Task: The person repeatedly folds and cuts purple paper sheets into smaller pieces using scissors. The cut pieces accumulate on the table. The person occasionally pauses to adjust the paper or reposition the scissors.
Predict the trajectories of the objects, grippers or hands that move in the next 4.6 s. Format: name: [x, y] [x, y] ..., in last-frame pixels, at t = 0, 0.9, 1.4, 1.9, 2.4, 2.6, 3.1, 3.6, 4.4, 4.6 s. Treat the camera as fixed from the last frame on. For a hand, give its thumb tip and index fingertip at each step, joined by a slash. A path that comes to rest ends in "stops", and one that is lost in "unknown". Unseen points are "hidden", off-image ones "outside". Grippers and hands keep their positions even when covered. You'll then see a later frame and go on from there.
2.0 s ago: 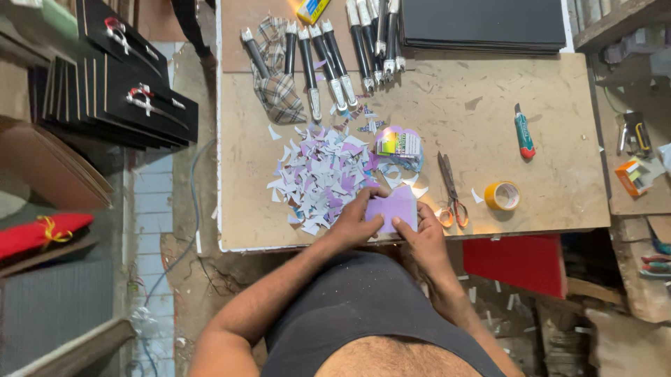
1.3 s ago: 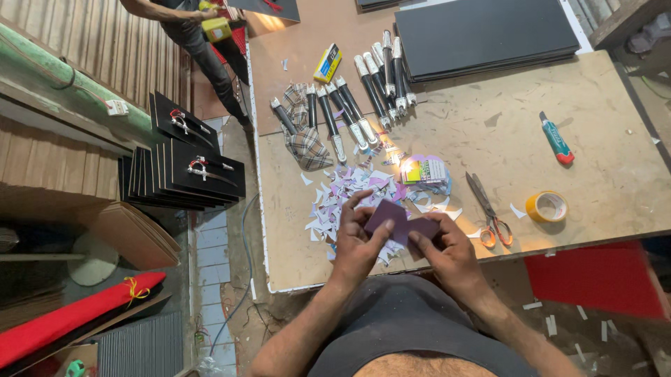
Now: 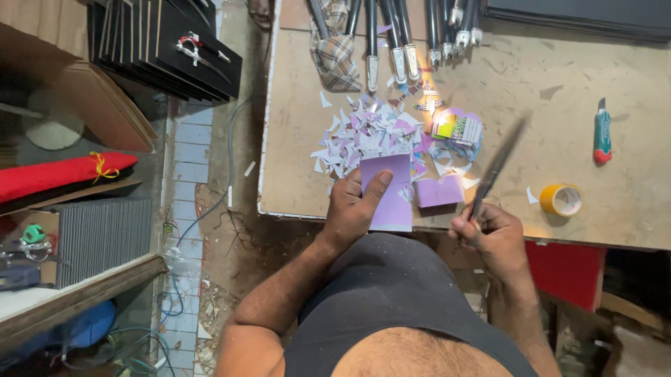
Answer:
scissors with orange handles: [484, 186] [426, 217] [423, 218] [437, 195] [448, 192] [435, 207] [424, 216] [426, 213] [470, 191] [495, 204]
purple paper piece: [386, 193] [395, 212] [390, 226] [390, 209] [393, 198] [382, 177] [387, 181] [391, 184] [385, 176] [389, 178]
left hand: [387, 176]/[397, 173] [405, 190]/[414, 191] [407, 208]/[413, 212] [395, 191]/[403, 189] [400, 203]/[408, 202] [395, 181]/[402, 179] [405, 186]/[411, 186] [404, 189]/[409, 192] [398, 179]/[400, 184] [402, 179]/[401, 184]
right hand: [459, 224]/[461, 221] [412, 252]/[415, 245] [421, 252]/[418, 244] [408, 237]/[413, 231] [426, 227]/[425, 220] [423, 249]/[418, 226] [401, 247]/[408, 224] [414, 251]/[423, 246] [454, 216]/[466, 226] [477, 217]/[492, 227]

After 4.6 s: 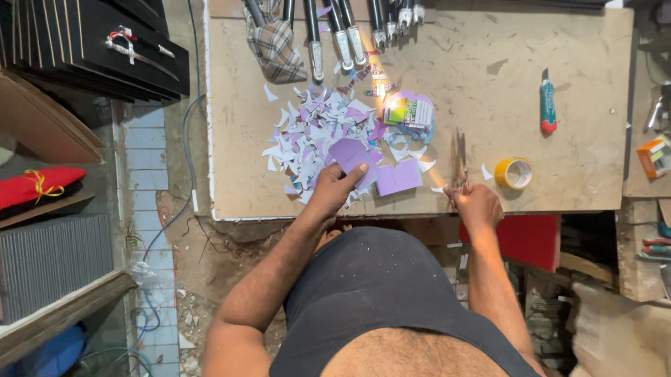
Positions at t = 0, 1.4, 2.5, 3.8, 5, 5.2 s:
scissors with orange handles: [461, 176] [463, 169] [463, 169] [463, 169] [456, 187] [445, 197]
purple paper piece: [354, 162] [404, 100] stops
purple paper piece: hidden hidden hidden [405, 154] [417, 170] [426, 174]
left hand: [365, 166]/[366, 170] [373, 180]/[360, 166] [376, 180]/[367, 160] [403, 161]/[391, 144] [412, 155]/[418, 158] [425, 161]/[431, 164]
right hand: [445, 192]/[460, 201] [402, 185]/[417, 166] [414, 173]/[418, 156] [413, 173]/[422, 159] [439, 225]/[443, 226] [443, 233]/[427, 209]

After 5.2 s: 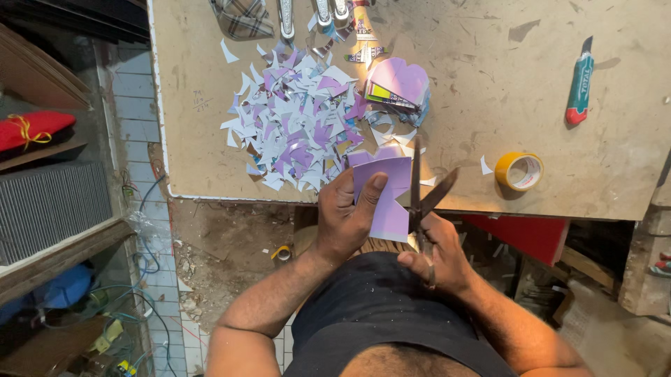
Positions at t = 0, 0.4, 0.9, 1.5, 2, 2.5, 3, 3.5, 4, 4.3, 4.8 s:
scissors with orange handles: [417, 213] [398, 217] [381, 213] [336, 196] [348, 166] [308, 196] [320, 186] [324, 196] [344, 181] [446, 164] [456, 145]
purple paper piece: [383, 197] [360, 213] [327, 227] [276, 214] [267, 193] [233, 151] [228, 157] [239, 172] [270, 164] [304, 141] [355, 107]
left hand: [380, 182]/[394, 183] [370, 190]/[372, 193] [349, 202]/[360, 205] [308, 191]/[320, 203] [291, 190]/[311, 189] [280, 158]/[294, 156] [276, 164]/[290, 162] [279, 185]/[295, 183] [296, 177]/[309, 179] [319, 152]/[328, 155] [361, 137]/[370, 131]
right hand: [402, 258]/[398, 221] [374, 254]/[376, 233] [378, 254]/[387, 246] [336, 235]/[343, 233] [327, 210]/[334, 206] [295, 250]/[316, 196] [309, 226]/[310, 197] [324, 239]/[333, 230] [348, 222]/[362, 213] [426, 182]/[450, 188] [386, 117]/[394, 103]

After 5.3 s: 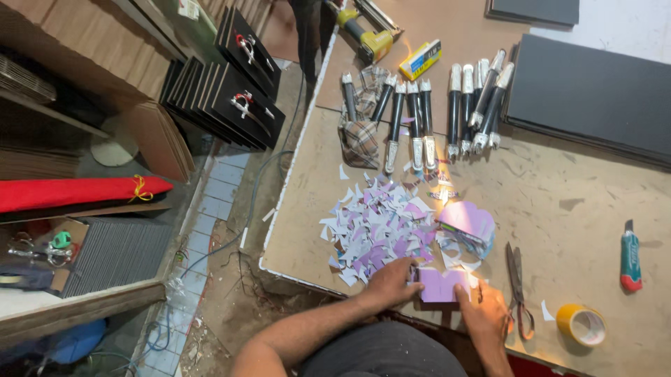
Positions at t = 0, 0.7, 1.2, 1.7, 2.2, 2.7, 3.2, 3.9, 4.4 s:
scissors with orange handles: [518, 296] [518, 296] [518, 296] [518, 296] [518, 296] [518, 296] [518, 296] [518, 296] [512, 315]
purple paper piece: hidden hidden hidden hidden hidden [445, 282] [446, 277] [453, 254] [398, 260]
stack of notched purple paper sheets: [443, 285] [441, 284] [440, 286] [439, 286] [440, 287] [437, 294] [442, 288] [438, 272] [438, 272]
left hand: [423, 286]/[414, 266] [422, 282]/[418, 256] [423, 282]/[420, 257] [422, 280]/[419, 255] [423, 281]/[421, 256] [435, 283]/[448, 272] [436, 277]/[449, 271] [453, 253]/[458, 253] [398, 249]/[403, 250]
right hand: [458, 287]/[481, 279] [446, 288]/[454, 287] [446, 297]/[469, 287] [442, 296]/[467, 284] [457, 289]/[467, 278] [453, 287]/[459, 274] [450, 285]/[456, 273] [455, 279]/[468, 264] [500, 327]/[504, 330]

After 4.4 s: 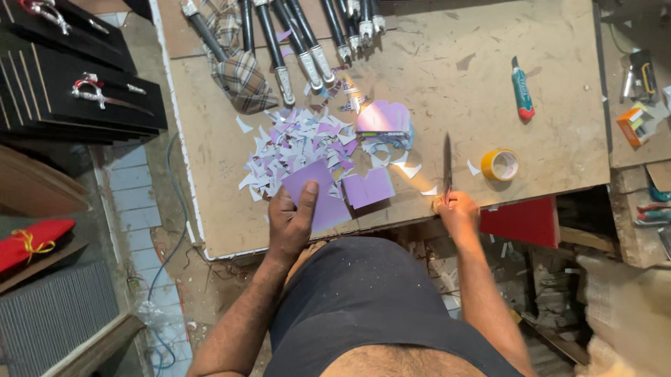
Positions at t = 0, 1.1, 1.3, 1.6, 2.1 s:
scissors with orange handles: [448, 183] [370, 230] [369, 229] [364, 228] [370, 207]
purple paper piece: [317, 196] [330, 233] [324, 238] [320, 251] [318, 237]
left hand: [311, 186]/[319, 182] [332, 218]/[338, 217] [327, 220]/[335, 218] [326, 232]/[341, 228] [323, 221]/[333, 220]
right hand: [441, 198]/[445, 198] [364, 272]/[350, 250] [368, 272]/[359, 256] [371, 272]/[384, 266] [374, 251]/[370, 240]

